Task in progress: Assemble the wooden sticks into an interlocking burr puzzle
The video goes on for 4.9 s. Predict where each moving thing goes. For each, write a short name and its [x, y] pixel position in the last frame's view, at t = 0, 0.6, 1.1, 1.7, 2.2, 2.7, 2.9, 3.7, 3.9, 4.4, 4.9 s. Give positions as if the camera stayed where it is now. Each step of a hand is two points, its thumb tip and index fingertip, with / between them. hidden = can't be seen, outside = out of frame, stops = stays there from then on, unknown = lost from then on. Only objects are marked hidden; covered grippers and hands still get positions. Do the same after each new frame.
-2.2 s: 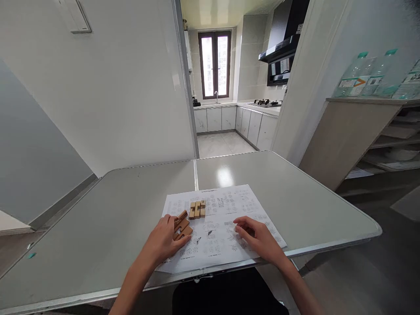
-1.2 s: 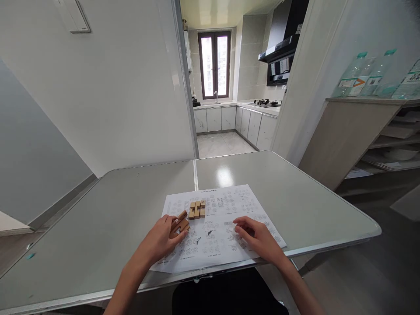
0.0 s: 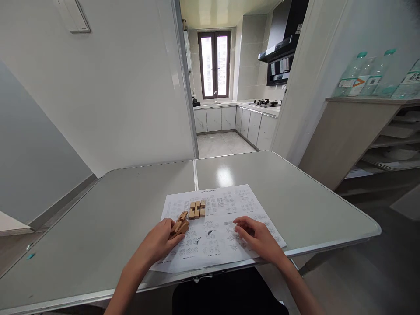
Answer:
flat brown notched wooden piece: [180, 220] [180, 219] [180, 217] [177, 217] [226, 221] [245, 229] [248, 231] [254, 223] [254, 223] [251, 223] [243, 213]
flat brown slotted wooden piece: [182, 226] [182, 225] [182, 224] [179, 224] [228, 230] [246, 237] [249, 239] [239, 228] [239, 227] [229, 215] [227, 211]
flat brown notched wooden piece: [184, 228] [183, 229] [184, 227] [181, 226] [231, 233] [252, 239] [256, 240] [243, 230] [241, 227] stops
left hand: [184, 234]/[176, 234] [184, 233]/[182, 214] [182, 229]/[184, 212] [176, 230]/[179, 213] [223, 239]/[229, 215] [242, 242]/[253, 227] [246, 242]/[256, 229] [238, 230]/[237, 232] [237, 227]/[235, 231] [230, 215]/[231, 220] [226, 218]/[229, 214]
right hand: [236, 226]/[233, 225] [236, 226]/[233, 225] [236, 226]/[233, 225] [236, 226]/[233, 224] [243, 217]/[234, 223] [245, 214]/[243, 223] [245, 214]/[247, 224] [259, 208]/[257, 215] [258, 208]/[256, 216] [257, 208]/[256, 218] [253, 210]/[251, 215]

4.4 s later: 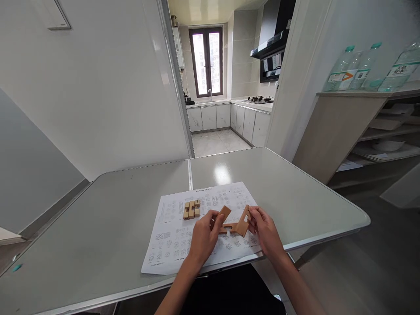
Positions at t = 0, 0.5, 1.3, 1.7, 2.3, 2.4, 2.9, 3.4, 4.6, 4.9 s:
flat brown notched wooden piece: [244, 221] [236, 212] [234, 212] [233, 213] [233, 213] [232, 213] [229, 215] stops
flat brown slotted wooden piece: [222, 215] [220, 211] [218, 212] [218, 211] [217, 211] [217, 211] [215, 209] [215, 209] [219, 209] [220, 209]
left hand: [223, 215]/[224, 220] [219, 218]/[223, 214] [223, 225]/[220, 204] [224, 226]/[218, 203] [223, 226]/[216, 203] [222, 226]/[215, 203] [216, 221]/[214, 202] [216, 222]/[216, 203] [218, 223]/[219, 201] [217, 222]/[220, 202]
right hand: [250, 207]/[249, 217] [246, 209]/[244, 214] [243, 212]/[247, 218] [243, 212]/[247, 220] [242, 214]/[246, 221] [241, 214]/[245, 222] [236, 221]/[240, 229] [235, 221]/[234, 230] stops

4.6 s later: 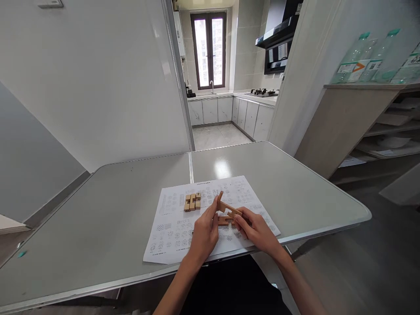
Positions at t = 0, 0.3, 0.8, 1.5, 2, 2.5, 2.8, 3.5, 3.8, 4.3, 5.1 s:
flat brown notched wooden piece: [230, 209] [230, 210] [226, 208] [226, 209] [227, 209] [228, 208] [228, 207] [228, 210] [227, 211] [228, 211] [231, 246]
flat brown slotted wooden piece: [219, 201] [220, 202] [228, 206] [228, 205] [229, 204] [231, 204] [226, 202] [224, 204] [226, 206] [228, 206] [220, 234]
left hand: [218, 215]/[219, 194] [218, 214]/[220, 195] [225, 220]/[227, 199] [224, 220]/[220, 197] [223, 222]/[224, 199] [223, 223]/[230, 202] [221, 220]/[223, 198] [223, 217]/[224, 199] [224, 218]/[227, 203] [224, 217]/[225, 203] [204, 235]/[227, 224]
right hand: [234, 214]/[235, 223] [234, 216]/[235, 225] [231, 216]/[232, 225] [231, 218]/[232, 225] [231, 217]/[232, 225] [233, 215]/[235, 224] [233, 217]/[233, 225] [231, 219]/[232, 226] [231, 221]/[231, 228] [233, 220]/[232, 226] [234, 244]/[231, 255]

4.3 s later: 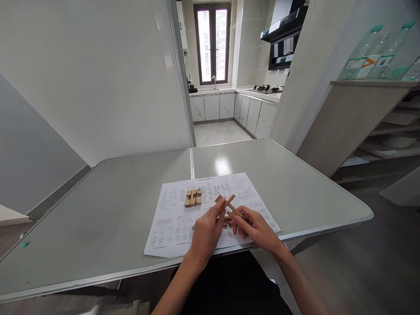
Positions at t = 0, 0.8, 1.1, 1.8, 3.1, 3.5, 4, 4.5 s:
flat brown notched wooden piece: [229, 207] [232, 241] [212, 234] [206, 234] [204, 246] [200, 245] [201, 250] [200, 265]
flat brown slotted wooden piece: [228, 202] [221, 229] [204, 221] [204, 221] [201, 235] [197, 226] [199, 229] [201, 243]
flat brown notched wooden piece: [228, 219] [228, 219] [228, 219] [226, 220] [204, 230] [198, 228] [197, 235] [196, 255]
left hand: [224, 213]/[226, 199] [205, 230]/[228, 220] [196, 209]/[205, 226] [195, 209]/[204, 231] [200, 215]/[198, 236] [195, 213]/[200, 233] [195, 214]/[204, 225] [200, 222]/[208, 236]
right hand: [233, 216]/[232, 222] [234, 240]/[232, 250] [221, 236]/[215, 250] [232, 224]/[233, 225] [201, 220]/[201, 225] [207, 223]/[205, 226] [205, 229]/[206, 231] [207, 247]/[209, 250]

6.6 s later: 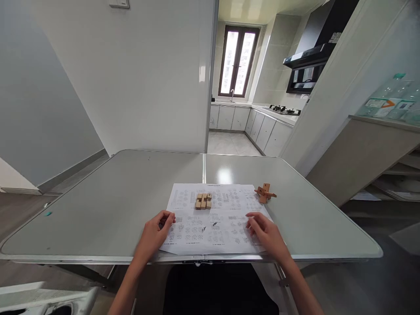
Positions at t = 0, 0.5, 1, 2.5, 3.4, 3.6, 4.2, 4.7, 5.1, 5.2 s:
pale notched wooden block: [198, 201] [198, 201] [198, 201] [198, 201] [198, 201] [200, 199] [216, 207] [230, 222] [228, 219] [228, 219]
pale notched wooden block: [203, 201] [203, 201] [203, 201] [203, 201] [203, 201] [204, 199] [221, 208] [235, 222] stops
pale notched wooden block: [209, 201] [209, 201] [209, 201] [209, 201] [209, 201] [209, 199] [227, 208] [240, 223] stops
left hand: [175, 214]/[174, 223] [174, 213]/[174, 222] [174, 213]/[174, 222] [174, 213]/[173, 222] [205, 209]/[205, 195] [209, 208]/[208, 191] [228, 222]/[225, 203] [242, 240]/[239, 216] [231, 233]/[230, 212] [230, 233]/[228, 211]
right hand: [250, 216]/[247, 216] [248, 219]/[244, 222] [249, 219]/[245, 222] [248, 219]/[244, 221] [248, 217]/[243, 221] [248, 217]/[243, 220] [248, 217]/[244, 220] [244, 224]/[242, 213] [241, 234]/[240, 211] [241, 234]/[240, 211]

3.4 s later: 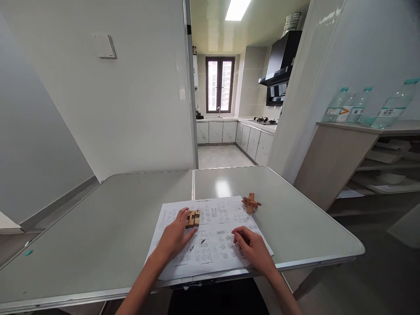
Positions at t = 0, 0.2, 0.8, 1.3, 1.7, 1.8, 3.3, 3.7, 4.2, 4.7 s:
pale notched wooden block: [188, 219] [188, 219] [202, 226] [217, 239] [213, 236] [213, 237] [208, 233] [211, 236] [212, 240] [210, 240]
pale notched wooden block: [192, 219] [191, 219] [207, 225] [222, 239] [223, 240] [223, 239] [211, 240] [215, 243] [216, 246] [215, 248]
pale notched wooden block: [197, 218] [197, 218] [213, 225] [227, 239] [228, 239] [229, 239] [225, 235] [215, 238] [217, 240] [219, 243]
left hand: [194, 228]/[194, 214] [198, 227]/[197, 210] [216, 239]/[213, 220] [231, 257]/[227, 232] [219, 252]/[217, 229] [218, 251]/[215, 228] [215, 247]/[207, 223] [213, 252]/[211, 231] [213, 253]/[215, 235] [216, 254]/[222, 240]
right hand: [234, 232]/[232, 236] [234, 232]/[232, 236] [234, 231]/[232, 235] [231, 240]/[230, 229] [230, 251]/[228, 227] [230, 251]/[228, 227] [225, 242]/[227, 224] [212, 247]/[219, 223] [214, 249]/[218, 223] [216, 248]/[219, 226]

